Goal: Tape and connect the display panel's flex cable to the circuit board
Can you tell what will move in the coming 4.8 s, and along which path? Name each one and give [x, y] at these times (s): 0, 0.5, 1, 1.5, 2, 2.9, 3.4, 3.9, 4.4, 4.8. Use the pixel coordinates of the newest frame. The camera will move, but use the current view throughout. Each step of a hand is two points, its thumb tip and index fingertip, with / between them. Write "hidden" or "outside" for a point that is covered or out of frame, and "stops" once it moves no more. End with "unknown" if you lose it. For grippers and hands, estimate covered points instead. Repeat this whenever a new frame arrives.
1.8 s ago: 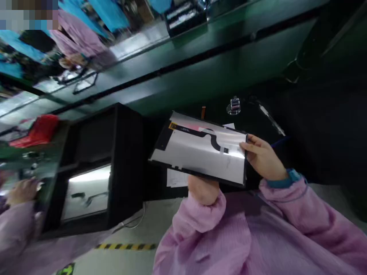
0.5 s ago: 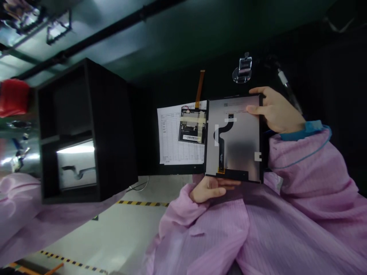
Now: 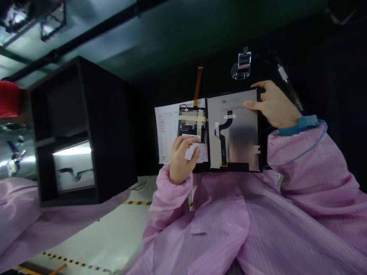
left hand: [200, 148]/[200, 143] [216, 150]/[218, 143] [216, 150]/[218, 143] [217, 149]/[218, 143] [216, 150]/[217, 142] [218, 132]/[218, 130] [228, 127]/[225, 127] [228, 128]/[225, 130] [228, 129]/[226, 127] [228, 129]/[227, 126]
right hand: [237, 102]/[249, 88] [246, 103]/[252, 87] [241, 101]/[249, 86] [240, 101]/[250, 80] [266, 118]/[258, 106] [234, 109]/[233, 112] [229, 116]/[232, 117] stops

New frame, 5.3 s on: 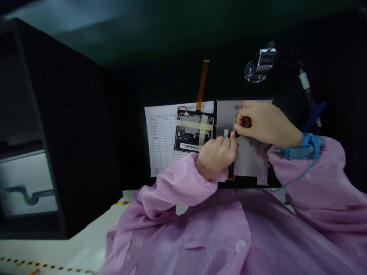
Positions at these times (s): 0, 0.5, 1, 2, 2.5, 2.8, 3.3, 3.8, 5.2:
small white tape strip: [236, 127] [236, 127] hidden hidden hidden [234, 127] hidden hidden [243, 123]
left hand: [236, 142]/[233, 137] [238, 142]/[232, 139] [237, 141]/[233, 136] [231, 141]/[231, 141] [231, 141]/[232, 136] [230, 140]/[234, 133] [230, 139]/[234, 134] [231, 140]/[234, 132] [233, 143]/[240, 128]
right hand: [238, 125]/[242, 128] [239, 123]/[244, 126] [236, 125]/[242, 127] [240, 130]/[237, 132] [235, 127]/[231, 128] [240, 126]/[242, 130] [236, 125]/[236, 124] [242, 121]/[238, 122] [247, 118]/[245, 123]

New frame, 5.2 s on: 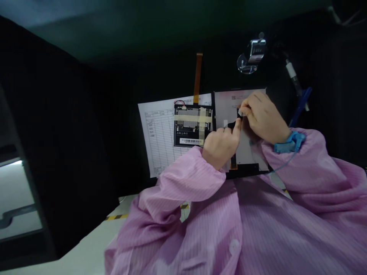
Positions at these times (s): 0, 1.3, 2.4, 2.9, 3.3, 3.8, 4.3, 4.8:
small white tape strip: [240, 112] [245, 111] [226, 104] [227, 109] [257, 81] [265, 76] [257, 77] [229, 113]
left hand: [232, 134]/[237, 119] [230, 135]/[238, 118] [226, 108]/[231, 104] [229, 110]/[229, 111] [230, 116]/[227, 92] [232, 120]/[233, 107] [233, 115]/[234, 107] [237, 109]/[232, 120]
right hand: [243, 107]/[242, 113] [245, 101]/[248, 109] [228, 117]/[227, 105] [236, 107]/[230, 109] [266, 74]/[261, 84] [264, 73]/[267, 78] [263, 77]/[260, 82] [234, 111]/[230, 116]

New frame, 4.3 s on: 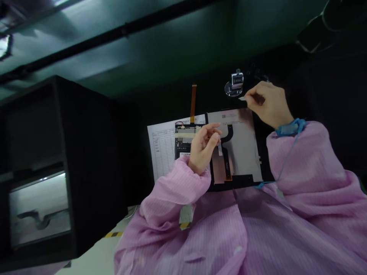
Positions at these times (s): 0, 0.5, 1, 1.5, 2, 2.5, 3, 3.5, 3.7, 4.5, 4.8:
small white tape strip: [242, 99] [219, 130] [219, 132] [244, 101] stops
orange flex cable: [193, 102] [193, 102] [193, 102] [193, 102] [193, 102] [185, 100] [197, 117] [204, 123] [205, 124] [216, 130] [217, 134]
left hand: [219, 132]/[220, 126] [222, 127]/[220, 136] [220, 133]/[220, 132] [215, 132]/[214, 123] [198, 118]/[192, 107] [197, 111]/[184, 94] [200, 115]/[204, 117] [208, 124]/[212, 126] [209, 125]/[211, 130] [213, 128]/[213, 133] [214, 131]/[213, 136]
right hand: [245, 99]/[243, 102] [220, 129]/[219, 132] [219, 130]/[221, 131] [240, 100]/[247, 99] [241, 107]/[241, 96] [222, 151]/[224, 124] [221, 150]/[223, 124] [220, 148]/[224, 124] [220, 148]/[224, 124] [230, 135]/[225, 126] [224, 135]/[222, 137]

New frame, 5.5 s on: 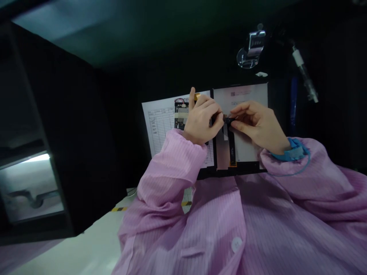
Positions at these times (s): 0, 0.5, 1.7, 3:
orange flex cable: [224, 118] [224, 118] [216, 112] [214, 103]
left hand: [221, 112]/[218, 120] [221, 114]/[218, 121] [227, 117]/[222, 123] [205, 145]/[207, 130]
right hand: [230, 124]/[230, 114] [230, 123]/[231, 115] [231, 123]/[232, 117] [250, 112]/[248, 111]

